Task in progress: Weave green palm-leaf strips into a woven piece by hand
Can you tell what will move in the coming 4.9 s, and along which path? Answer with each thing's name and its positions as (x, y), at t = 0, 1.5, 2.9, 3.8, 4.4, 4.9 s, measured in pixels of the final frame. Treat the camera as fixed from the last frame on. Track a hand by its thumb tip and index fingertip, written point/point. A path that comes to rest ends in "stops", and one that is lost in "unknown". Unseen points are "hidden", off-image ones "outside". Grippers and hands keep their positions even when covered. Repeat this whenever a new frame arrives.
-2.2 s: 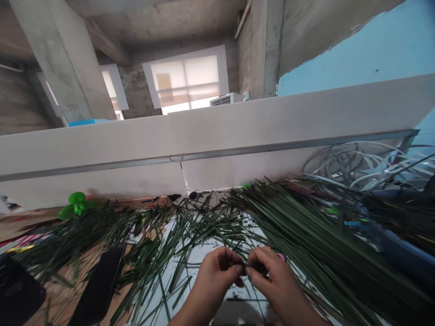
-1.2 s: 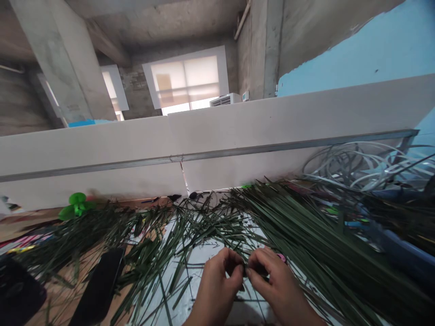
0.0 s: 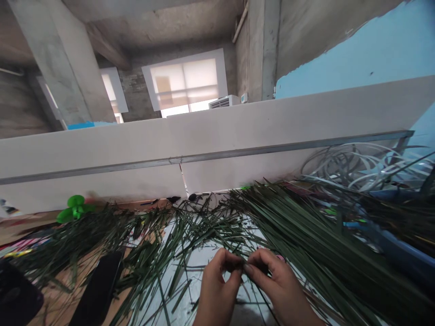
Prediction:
left hand: (238, 270)/(240, 268) (237, 269)/(239, 268) (240, 264)/(244, 267) (244, 276)/(239, 274) (248, 275)/(242, 267) (236, 268)/(241, 273)

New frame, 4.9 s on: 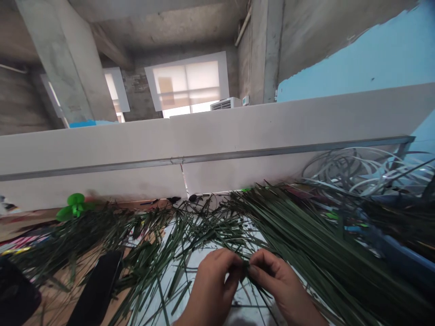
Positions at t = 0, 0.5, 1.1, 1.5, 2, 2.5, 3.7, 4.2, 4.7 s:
small woven green palm-leaf piece: (245, 268) (246, 267) (246, 268) (244, 266) (245, 269) (245, 265) (245, 266) (244, 266) (251, 259)
left hand: (237, 270)/(243, 276) (235, 270)/(242, 278) (243, 271)/(246, 270) (237, 266)/(241, 270) (238, 270)/(243, 277) (241, 267)/(242, 269) (244, 269)/(244, 268) (240, 268)/(244, 265) (251, 271)/(253, 262)
right hand: (247, 265)/(251, 272) (250, 263)/(254, 272) (248, 264)/(252, 272) (246, 265)/(245, 267) (248, 265)/(249, 272) (246, 262)/(246, 267) (247, 265)/(248, 268) (248, 266)/(249, 266) (260, 260)/(256, 265)

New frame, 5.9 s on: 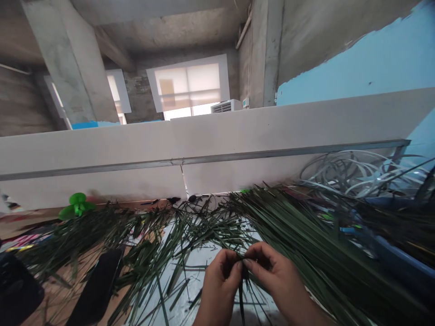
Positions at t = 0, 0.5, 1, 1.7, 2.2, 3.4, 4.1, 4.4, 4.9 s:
small woven green palm-leaf piece: (241, 262) (243, 266) (243, 266) (241, 267) (250, 288) hidden hidden hidden hidden
left hand: (244, 262)/(241, 267) (244, 263)/(239, 267) (245, 262)/(239, 264) (242, 259)/(239, 264) (253, 276)/(247, 279) unknown
right hand: (246, 260)/(247, 260) (245, 261)/(252, 271) (246, 262)/(255, 271) (246, 265)/(252, 276) (253, 282)/(263, 297) unknown

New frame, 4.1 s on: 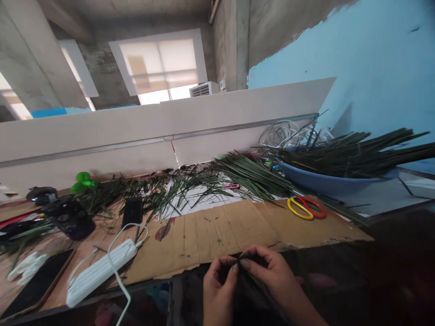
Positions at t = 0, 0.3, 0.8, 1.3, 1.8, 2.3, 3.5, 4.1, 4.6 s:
small woven green palm-leaf piece: (239, 263) (240, 266) (236, 270) (240, 270) (238, 268) (240, 271) (234, 270) (237, 272) (240, 268)
left hand: (238, 263)/(236, 265) (236, 263)/(235, 261) (229, 258)/(226, 259) (233, 262)/(232, 263) (231, 259)/(228, 259) (235, 261)/(233, 262) (228, 259)/(223, 261) (231, 264)/(229, 266) (239, 270)/(241, 272)
right hand: (241, 259)/(242, 261) (245, 262)/(244, 264) (246, 274)/(243, 278) (247, 274)/(245, 277) (251, 265)/(246, 265) (249, 273)/(249, 277) (244, 279)/(240, 278) (241, 273)/(238, 277) (246, 266)/(242, 265)

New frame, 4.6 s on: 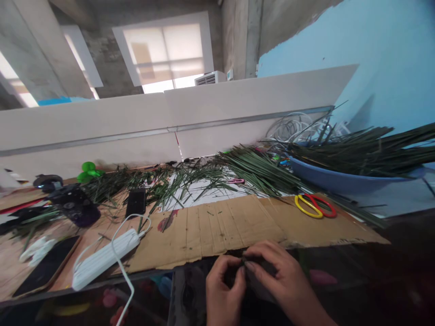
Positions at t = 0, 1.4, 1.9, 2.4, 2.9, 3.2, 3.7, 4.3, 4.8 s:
left hand: (242, 266)/(244, 267) (241, 266)/(240, 266) (235, 257)/(231, 256) (237, 261)/(235, 263) (238, 263)/(236, 264) (239, 266)/(238, 270) (244, 268)/(241, 271) (243, 270)/(242, 276) (243, 271)/(242, 277)
right hand: (250, 262)/(245, 261) (249, 259)/(251, 268) (246, 265)/(243, 264) (251, 268)/(249, 277) (243, 268)/(244, 270) (245, 268)/(244, 275) (250, 269)/(254, 282) (249, 271)/(250, 279) (252, 275)/(251, 277)

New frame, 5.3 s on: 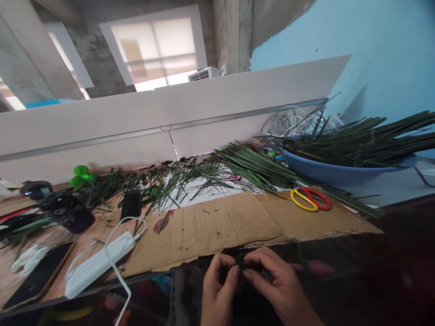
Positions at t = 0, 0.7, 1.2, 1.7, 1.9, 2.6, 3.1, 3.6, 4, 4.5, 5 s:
right hand: (247, 269)/(247, 274) (247, 269)/(247, 269) (246, 264)/(248, 269) (248, 263)/(249, 269) (248, 262)/(249, 267) (249, 266)/(250, 272) (248, 269)/(251, 274) (246, 271)/(248, 275) (246, 262)/(247, 263) (247, 266)/(242, 268) (247, 265)/(246, 270)

